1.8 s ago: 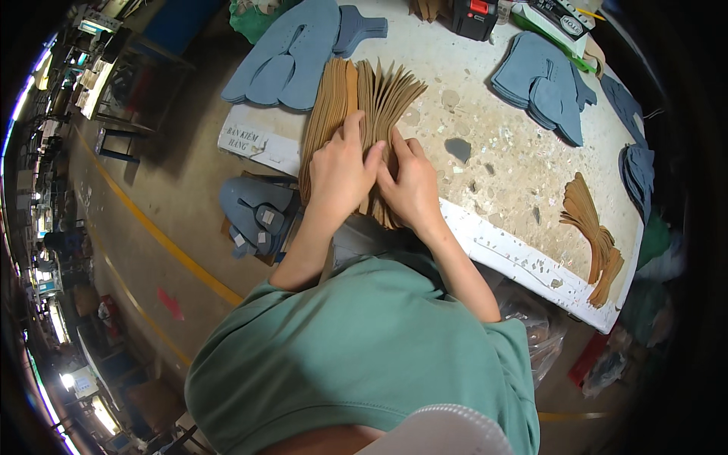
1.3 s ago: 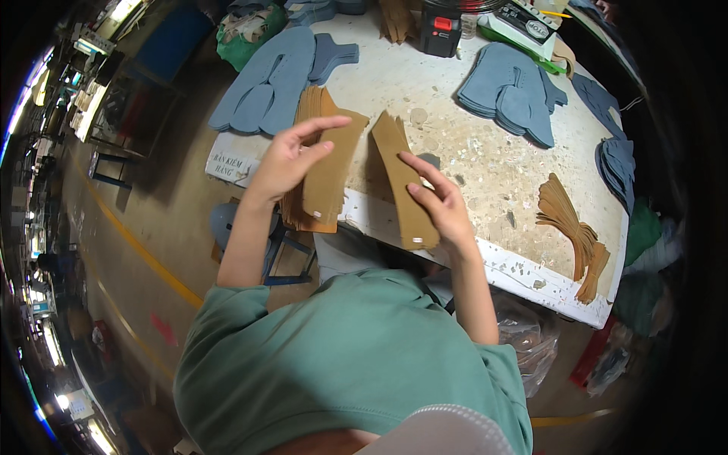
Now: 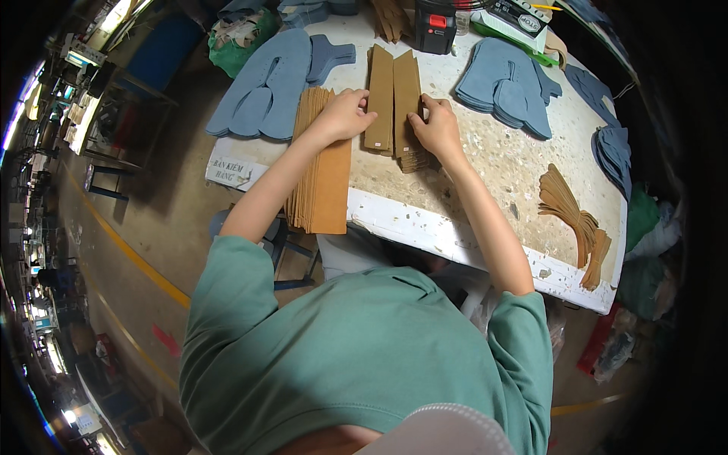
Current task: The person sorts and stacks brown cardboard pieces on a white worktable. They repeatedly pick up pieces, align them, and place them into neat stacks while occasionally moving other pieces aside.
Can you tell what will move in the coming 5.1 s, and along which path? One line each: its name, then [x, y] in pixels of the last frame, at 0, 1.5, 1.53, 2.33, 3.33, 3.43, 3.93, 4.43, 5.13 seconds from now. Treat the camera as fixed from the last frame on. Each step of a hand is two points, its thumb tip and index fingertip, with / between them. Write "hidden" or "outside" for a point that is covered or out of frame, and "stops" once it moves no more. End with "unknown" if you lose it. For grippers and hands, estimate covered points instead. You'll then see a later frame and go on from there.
stack of brown angled cardboard pieces: [379, 100] [451, 188] [448, 185] [445, 112] stops
stack of brown angled cardboard pieces: [407, 108] [426, 176] [422, 176] [419, 108] stops
stack of wide brown cardboard pieces: [305, 165] [305, 165] [305, 165] [305, 165] [303, 168] [318, 176] [348, 182] [432, 210] [454, 206]
stack of wide brown cardboard pieces: [331, 171] [331, 171] [331, 171] [331, 171] [333, 170] [348, 175] [372, 166] [435, 193] [471, 212]
left hand: [373, 116]/[365, 94] [405, 199]/[394, 189] [403, 196]/[394, 183] [387, 94]/[389, 75] [319, 203]/[305, 192] [335, 209]/[325, 194] [366, 220]/[366, 222] [393, 211]/[415, 172] [461, 184]/[449, 178]
right hand: [411, 116]/[420, 100] [441, 206]/[469, 175] [439, 202]/[465, 170] [473, 119]/[464, 101] [516, 431]/[527, 423] [515, 412]/[526, 392] [386, 242]/[390, 187] [486, 212]/[484, 182] [475, 193]/[485, 172]

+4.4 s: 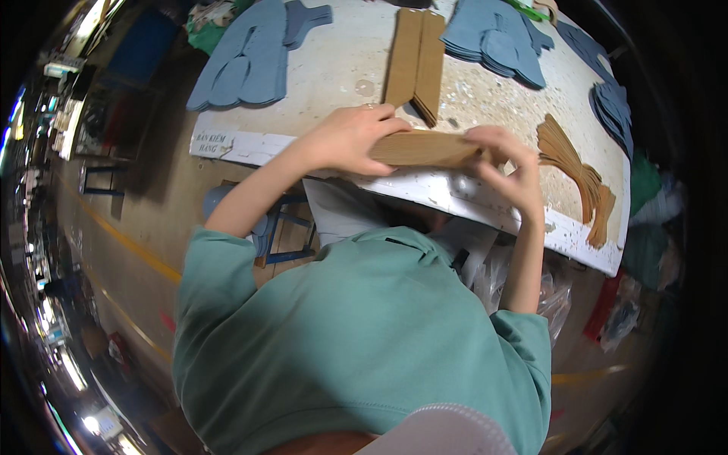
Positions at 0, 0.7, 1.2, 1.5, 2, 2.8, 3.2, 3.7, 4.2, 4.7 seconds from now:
stack of wide brown cardboard pieces: [421, 157] [443, 154] [434, 152] [435, 147] [440, 148] [447, 141] [303, 103] [309, 91] [301, 96] [301, 89]
stack of wide brown cardboard pieces: [423, 140] [462, 160] [453, 147] [471, 156] [462, 141] [478, 154] [505, 132] [346, 100] stops
left hand: [382, 165]/[403, 124] [453, 133]/[440, 129] [438, 134]/[441, 139] [442, 136]/[445, 133] [446, 131]/[437, 142] [453, 140]/[445, 99] [302, 73]/[326, 62] [310, 94]/[302, 83] [288, 116]/[278, 108] [327, 108]/[318, 106]
right hand: [482, 162]/[477, 129] [468, 141]/[478, 121] [441, 142]/[473, 105] [466, 147]/[481, 111] [448, 146]/[476, 110] [476, 157]/[488, 125] [520, 117]/[493, 107] [350, 112]/[375, 87] [367, 137]/[369, 120] [361, 140]/[364, 116]

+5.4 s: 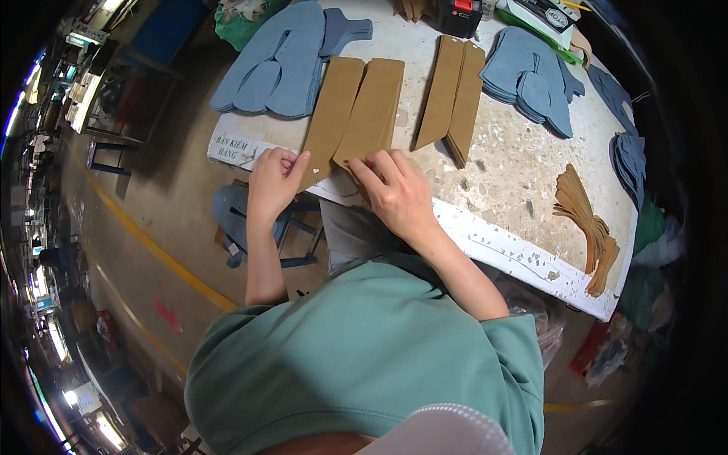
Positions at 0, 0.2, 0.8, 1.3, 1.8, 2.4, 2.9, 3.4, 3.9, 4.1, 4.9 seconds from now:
stack of brown angled cardboard pieces: [466, 102] [466, 102] [466, 102] [466, 102] [466, 102] [466, 102] [466, 102] [466, 102] [458, 82] [440, 71] [438, 84]
stack of brown angled cardboard pieces: [440, 92] [440, 92] [440, 92] [440, 92] [440, 92] [440, 92] [440, 92] [440, 92] [437, 76] [420, 64] [411, 75]
stack of wide brown cardboard pieces: [332, 117] [334, 118] [340, 115] [358, 92] [373, 68] [365, 71] [365, 71] [365, 71] [371, 63] [355, 56] [353, 65]
stack of wide brown cardboard pieces: [373, 118] [371, 118] [375, 120] [412, 96] [457, 94] [445, 90] [445, 90] [445, 90] [417, 83] [398, 73] [380, 76]
small stack of blue T-shaped pieces: [342, 31] [342, 31] [342, 31] [342, 31] [342, 31] [360, 18] [344, 16] stops
left hand: [307, 156]/[293, 160] [318, 156]/[303, 155] [327, 148]/[316, 125] [347, 152]/[354, 121] [359, 91]/[368, 67] [357, 43]/[362, 37] [343, 37]/[350, 31] [431, 140]/[449, 98] [397, 112]/[399, 75] [384, 103]/[379, 64] [495, 275]/[503, 269]
right hand: [369, 183]/[355, 162] [380, 188]/[364, 169] [375, 179]/[394, 143] [383, 187]/[379, 151] [480, 188]/[483, 177] [520, 200]/[524, 188] [518, 202]/[523, 189] [551, 188]/[556, 168] [418, 108]/[429, 84] [400, 98]/[409, 74] [579, 236]/[591, 212]

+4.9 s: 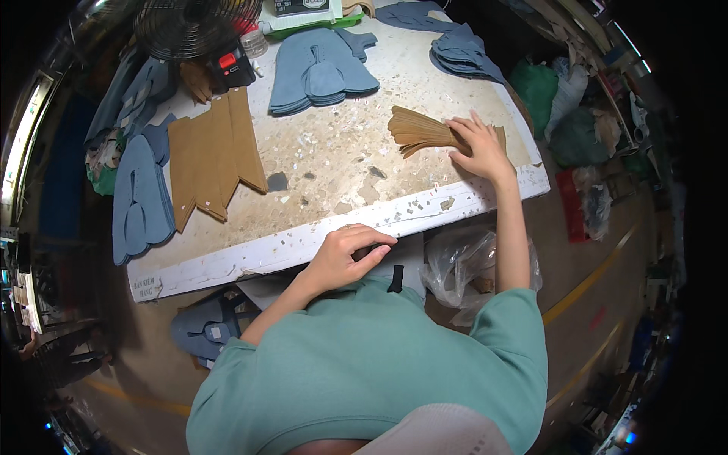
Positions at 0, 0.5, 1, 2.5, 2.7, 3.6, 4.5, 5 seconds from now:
bundle of narrow brown strips: [438, 131] [330, 193] [335, 181] [313, 198] [308, 198] [303, 203] [321, 202] [291, 167]
bundle of narrow brown strips: [435, 140] [325, 202] [327, 188] [297, 196] [298, 201] [291, 213] [289, 214] [243, 191]
left hand: [383, 248]/[388, 238] [336, 212]/[326, 164] [339, 209]/[322, 185] [308, 214]/[288, 191] [317, 207]/[288, 193] [299, 199]/[282, 193] [300, 196]/[284, 184] [263, 177]/[270, 159]
right hand: [456, 152]/[451, 124] [346, 206]/[325, 182] [358, 180]/[361, 174] [454, 126]/[462, 126] [406, 165]/[409, 165] [304, 203]/[313, 168] [308, 171]/[314, 149] [316, 172]/[310, 137]

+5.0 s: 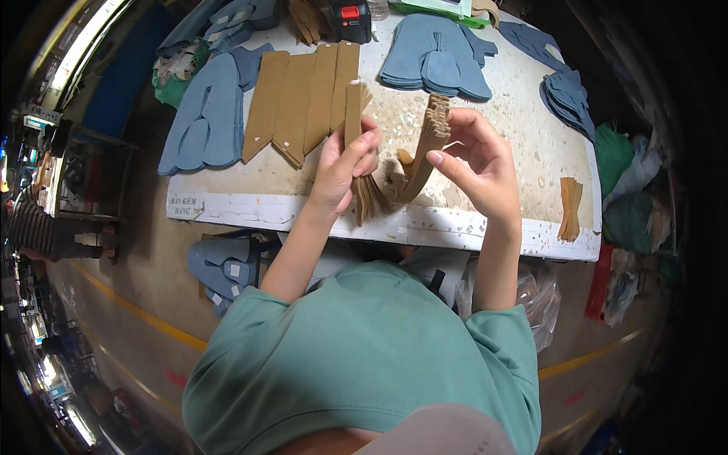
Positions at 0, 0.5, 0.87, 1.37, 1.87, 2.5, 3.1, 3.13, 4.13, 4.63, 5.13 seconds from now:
bundle of narrow brown strips: [427, 148] [430, 179] [442, 192] [434, 193] [440, 179] [378, 148] [375, 111] [375, 112] [367, 109] [365, 99] [362, 109]
bundle of narrow brown strips: [356, 148] [424, 170] [432, 184] [426, 185] [379, 192] [295, 170] [316, 174] [317, 175] [318, 167] [335, 162] [340, 159]
left hand: [364, 140]/[375, 125] [427, 193]/[435, 161] [440, 205]/[445, 181] [429, 201]/[433, 182] [398, 211]/[394, 178] [278, 158]/[315, 160] [303, 165]/[336, 170] [305, 165]/[338, 170] [315, 160]/[338, 157] [331, 152]/[355, 145] [336, 148]/[361, 142]
right hand: [427, 158]/[432, 122] [447, 183]/[460, 157] [456, 202]/[487, 169] [453, 201]/[460, 185] [455, 180]/[459, 143] [364, 92]/[369, 89] [355, 65]/[369, 61] [356, 65]/[370, 62] [367, 106]/[379, 114] [358, 110]/[378, 126] [375, 104]/[371, 128]

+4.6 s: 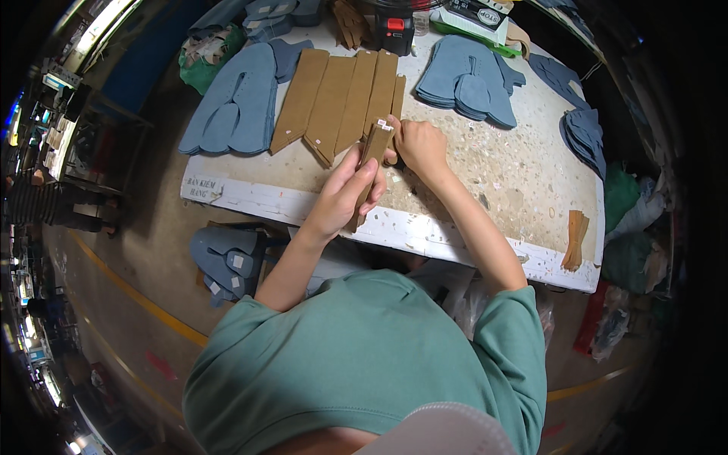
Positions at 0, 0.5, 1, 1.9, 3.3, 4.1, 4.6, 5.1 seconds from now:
bundle of narrow brown strips: [370, 166] [375, 164] [404, 190] [406, 198] [409, 149] [404, 131] [406, 126] [406, 118]
left hand: [368, 155]/[390, 153] [375, 153]/[397, 151] [410, 202]/[401, 182] [411, 207]/[409, 188] [404, 199]/[404, 177] [397, 187]/[399, 169] [382, 171]/[384, 156] [347, 151]/[348, 141]
right hand: [389, 120]/[406, 138] [413, 117]/[403, 139] [429, 195]/[429, 172] [428, 197]/[430, 186] [416, 136]/[421, 125] [417, 132]/[420, 116] [403, 180]/[403, 153] [413, 142]/[417, 126]

